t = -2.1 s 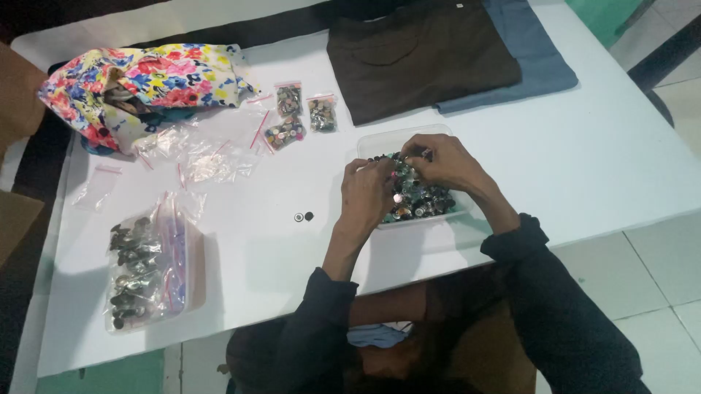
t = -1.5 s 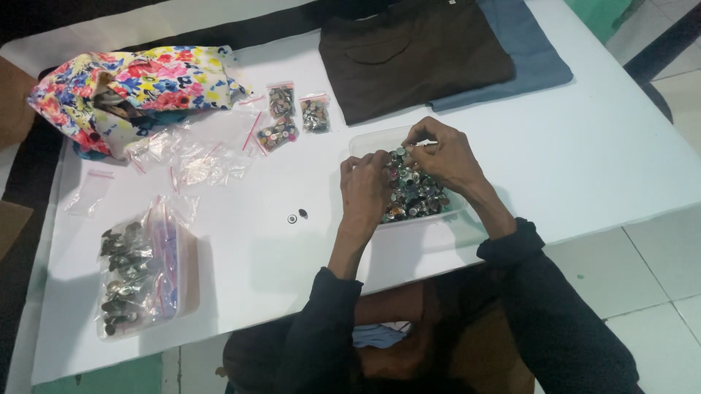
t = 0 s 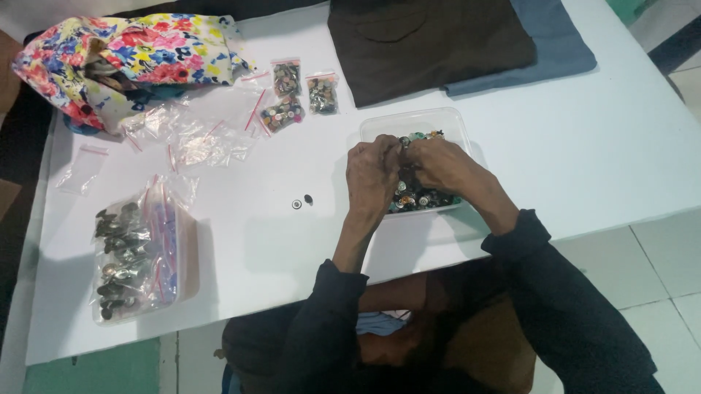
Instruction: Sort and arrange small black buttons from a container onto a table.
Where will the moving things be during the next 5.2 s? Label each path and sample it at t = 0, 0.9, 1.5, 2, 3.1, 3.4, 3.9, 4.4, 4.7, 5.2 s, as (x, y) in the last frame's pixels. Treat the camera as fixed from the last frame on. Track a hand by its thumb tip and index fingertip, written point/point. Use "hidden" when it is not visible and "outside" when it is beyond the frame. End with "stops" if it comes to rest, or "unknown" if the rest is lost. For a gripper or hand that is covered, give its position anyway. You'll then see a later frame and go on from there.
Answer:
small black button: hidden hidden hidden hidden hidden (300, 236) (298, 216) (299, 212) (300, 210) (302, 207)
left hand: (396, 150)/(395, 149) (392, 150)/(395, 145) (390, 150)/(394, 146) (391, 149)/(393, 145) (378, 173)/(384, 160) (293, 243)/(292, 243) (293, 225)/(284, 209) (292, 221)/(278, 202) (348, 195)/(353, 184) (383, 161)/(390, 148)
right hand: (412, 169)/(409, 167) (413, 168)/(406, 164) (417, 150)/(409, 145) (413, 168)/(410, 166) (400, 158)/(388, 155) (320, 235)/(309, 232) (304, 218)/(307, 195) (299, 236)/(288, 214) (415, 166)/(406, 162) (412, 161)/(395, 153)

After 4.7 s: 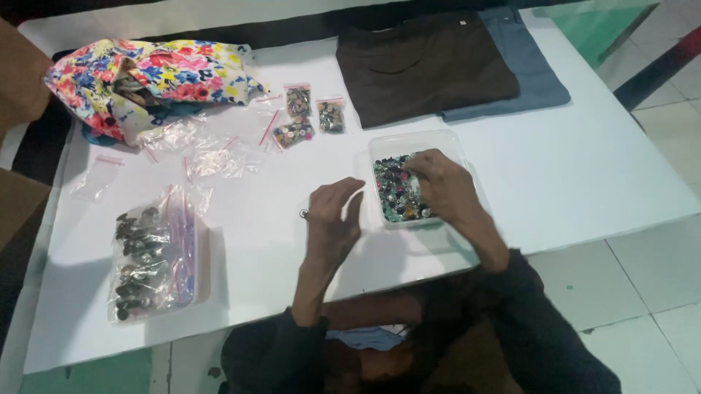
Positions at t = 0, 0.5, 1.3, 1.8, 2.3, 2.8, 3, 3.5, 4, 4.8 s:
small black button: hidden hidden hidden hidden hidden hidden hidden hidden (416, 152) (324, 239)
left hand: (358, 196)/(363, 185) (387, 169)/(392, 158) (399, 170)/(407, 158) (400, 168)/(410, 155) (399, 157)/(408, 147) (394, 161)/(398, 149) (399, 157)/(402, 149) (396, 160)/(403, 150) (404, 164)/(409, 154) (313, 247)/(314, 241)
right hand: (416, 173)/(408, 169) (411, 172)/(396, 164) (410, 159)/(407, 152) (412, 155)/(408, 155) (411, 151)/(404, 147) (431, 165)/(427, 163) (436, 165)/(429, 165) (428, 155)/(415, 153) (423, 149)/(418, 159) (330, 240)/(326, 239)

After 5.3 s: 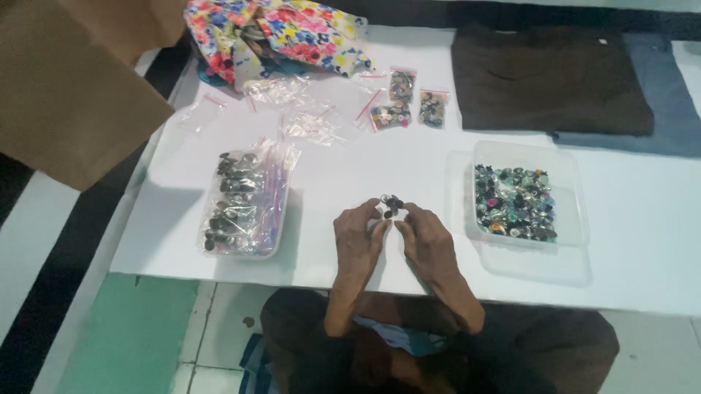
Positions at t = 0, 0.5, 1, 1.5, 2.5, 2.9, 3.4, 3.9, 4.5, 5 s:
left hand: (387, 222)/(381, 203) (396, 216)/(388, 197) (498, 190)/(512, 183) (490, 183)/(503, 165) (500, 185)/(504, 179) (503, 182)/(505, 179) stops
right hand: (399, 222)/(404, 208) (403, 220)/(408, 196) (538, 176)/(524, 170) (516, 175)/(512, 170) (549, 163)/(533, 159) (550, 184)/(547, 185) (527, 172)/(510, 172) (555, 179)/(532, 168) (517, 222)/(501, 208) (545, 180)/(532, 170)

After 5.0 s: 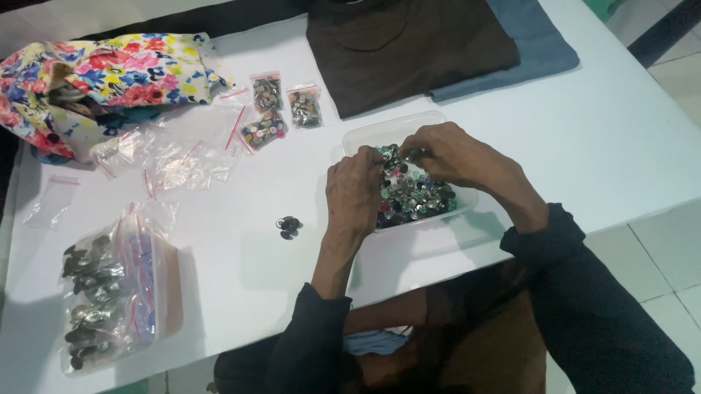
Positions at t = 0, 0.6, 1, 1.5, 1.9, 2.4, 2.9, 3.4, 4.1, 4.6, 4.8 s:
small black button: hidden hidden hidden (380, 160) (298, 269) (290, 264) (283, 252) hidden hidden hidden hidden
left hand: (377, 170)/(378, 164) (378, 171)/(380, 167) (379, 171)/(380, 165) (378, 167)/(377, 165) (285, 275)/(291, 277) (284, 271)/(285, 267) (279, 260)/(265, 243) (285, 264)/(270, 244) (248, 280)/(229, 258) (208, 241)/(175, 223) (215, 234)/(198, 223)
right hand: (414, 159)/(403, 151) (406, 170)/(398, 167) (406, 151)/(402, 149) (386, 159)/(376, 149) (320, 269)/(299, 263) (300, 261)/(297, 254) (292, 253)/(296, 216) (286, 255)/(285, 222) (242, 283)/(238, 276) (180, 208)/(165, 190) (181, 198)/(156, 173)

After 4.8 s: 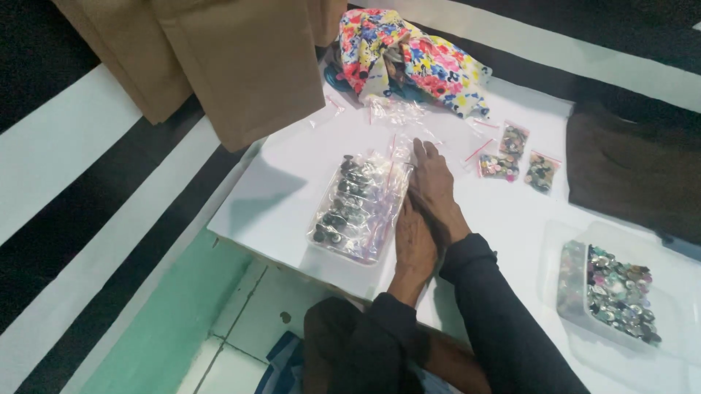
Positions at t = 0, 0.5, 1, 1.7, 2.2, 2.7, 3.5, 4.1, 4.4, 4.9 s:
small clear zip bag: hidden (423, 152) (433, 154) (505, 169) (529, 263) (547, 280) (550, 280) (551, 320) (551, 320) (557, 323)
left hand: (434, 214)/(422, 197) (432, 227)/(430, 213) (442, 214)/(435, 187) (451, 207)/(442, 182) (522, 259)/(522, 256) (531, 286)/(530, 283) (533, 301)/(538, 295) (554, 320)/(556, 320) (541, 324)/(541, 312) (534, 321)/(536, 323)
right hand: (415, 169)/(415, 141) (415, 170)/(416, 168) (437, 160)/(429, 160) (515, 173)/(502, 162) (537, 285)/(527, 265) (577, 290)/(589, 284) (545, 302)/(556, 282) (555, 326)/(556, 309) (565, 336)/(570, 313) (577, 366)/(565, 347)

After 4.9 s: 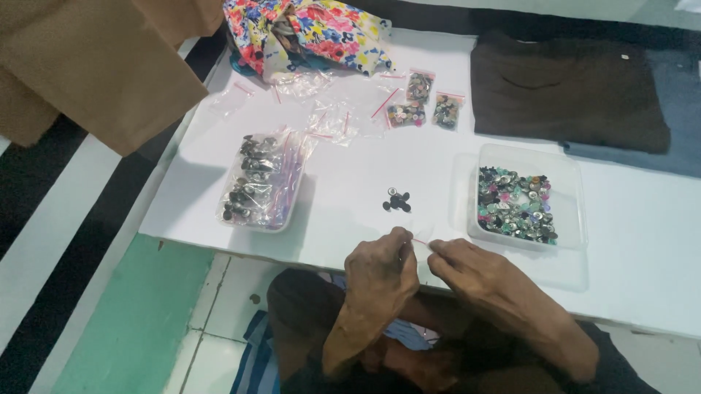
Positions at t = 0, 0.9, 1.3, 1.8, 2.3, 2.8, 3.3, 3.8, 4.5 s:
small clear zip bag: (422, 243) (419, 283) (383, 249) (375, 225) (382, 212) (377, 213) (369, 208) (373, 206) (376, 205)
left hand: (404, 245)/(405, 247) (409, 293)/(410, 283) (376, 257)/(378, 251) (367, 234)/(368, 223) (373, 217)/(375, 210) (377, 213)/(374, 204) (358, 215)/(360, 204) (363, 215)/(364, 203) (370, 211)/(369, 202)
right hand: (440, 275)/(430, 262) (438, 297)/(432, 284) (420, 226)/(411, 212) (406, 208)/(404, 203) (408, 208)/(406, 199) (394, 205)/(382, 192) (413, 200)/(407, 189) (406, 198)/(402, 190) (411, 196)/(411, 190)

